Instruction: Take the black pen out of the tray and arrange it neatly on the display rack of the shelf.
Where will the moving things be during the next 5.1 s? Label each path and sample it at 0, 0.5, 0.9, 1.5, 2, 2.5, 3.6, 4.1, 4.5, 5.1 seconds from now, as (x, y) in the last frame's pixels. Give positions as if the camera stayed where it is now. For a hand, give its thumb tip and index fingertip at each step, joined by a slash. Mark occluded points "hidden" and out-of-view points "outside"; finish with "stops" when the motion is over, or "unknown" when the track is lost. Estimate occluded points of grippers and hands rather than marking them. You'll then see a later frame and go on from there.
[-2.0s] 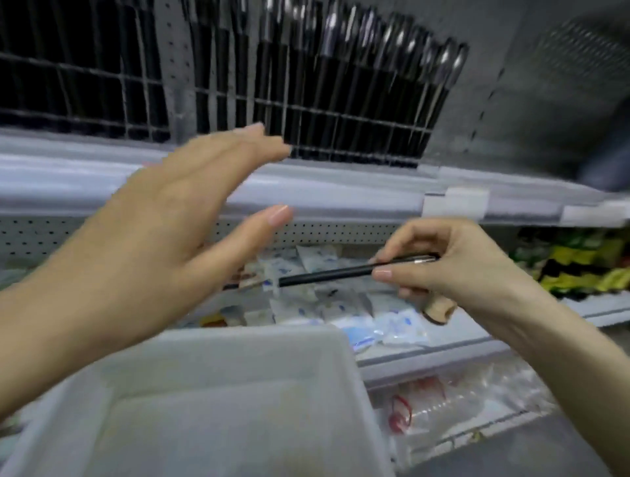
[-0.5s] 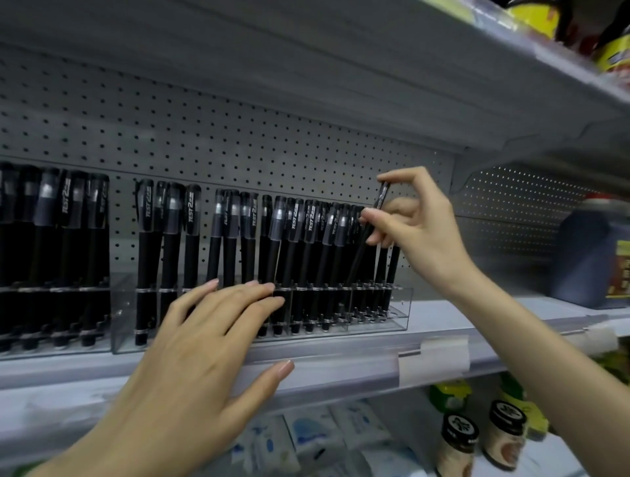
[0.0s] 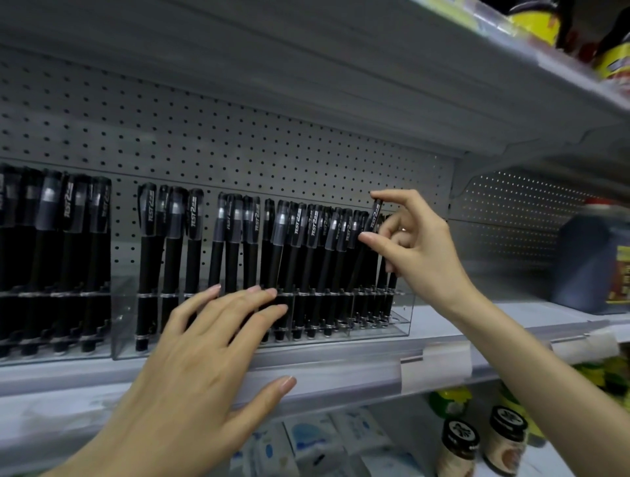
black pen: (362, 253) (362, 255) (356, 256) (351, 272) hidden hidden hidden hidden hidden hidden
black pen: hidden hidden hidden hidden hidden hidden outside (442, 242) (389, 242) (363, 273)
left hand: (292, 377)/(284, 317) (294, 371)/(284, 314) (293, 371)/(284, 316) (290, 379)/(283, 316) outside unknown
right hand: (360, 233)/(370, 195) (361, 233)/(369, 193) (356, 230)/(360, 189) (354, 250)/(371, 180) outside unknown

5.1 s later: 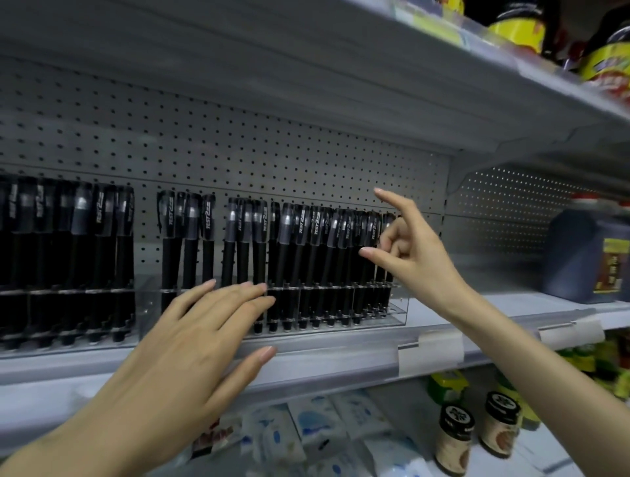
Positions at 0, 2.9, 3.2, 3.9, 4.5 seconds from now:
black pen: hidden outside (422, 457) (403, 228) (391, 233)
right hand: (362, 247)/(374, 187) outside (421, 457)/(391, 456) (401, 210)/(410, 162) (383, 211)/(390, 166)

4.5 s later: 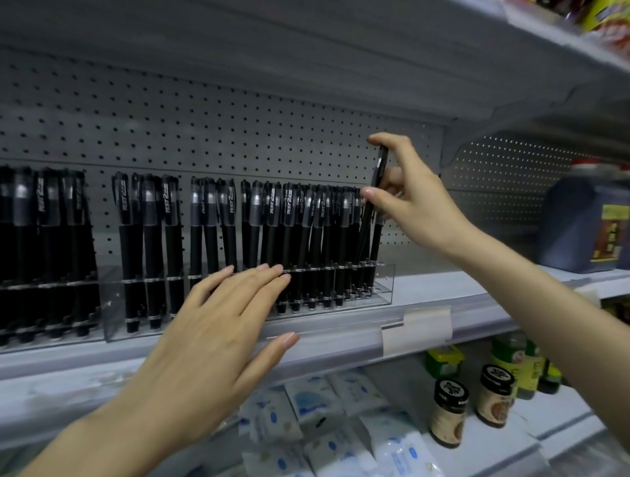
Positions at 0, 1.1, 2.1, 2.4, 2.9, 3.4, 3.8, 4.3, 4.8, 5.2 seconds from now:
black pen: (370, 208) (356, 247) hidden hidden hidden hidden hidden hidden hidden hidden
black pen: hidden hidden outside outside outside outside (429, 217) (400, 202) (378, 233) (376, 232)
right hand: (361, 186)/(366, 136) (349, 235)/(342, 162) outside outside outside outside (455, 193)/(465, 165) (406, 174)/(432, 149) (374, 223)/(390, 175) (373, 211)/(379, 172)

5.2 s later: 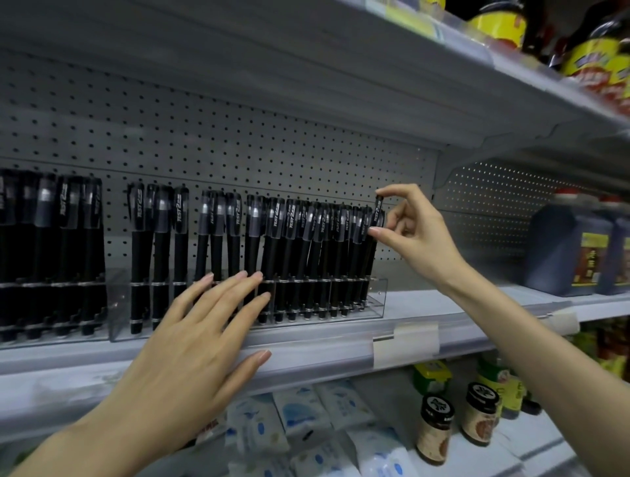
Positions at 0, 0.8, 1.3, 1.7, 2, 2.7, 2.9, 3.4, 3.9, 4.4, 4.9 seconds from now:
black pen: outside outside outside outside outside outside outside outside outside (429, 209) (399, 220)
left hand: (266, 350)/(257, 300) (269, 347)/(260, 301) (238, 408)/(239, 328) outside outside unknown
right hand: (369, 228)/(376, 193) (367, 247)/(374, 199) (270, 380)/(263, 300) outside outside outside outside outside outside (434, 180)/(472, 153) (398, 199)/(419, 171)

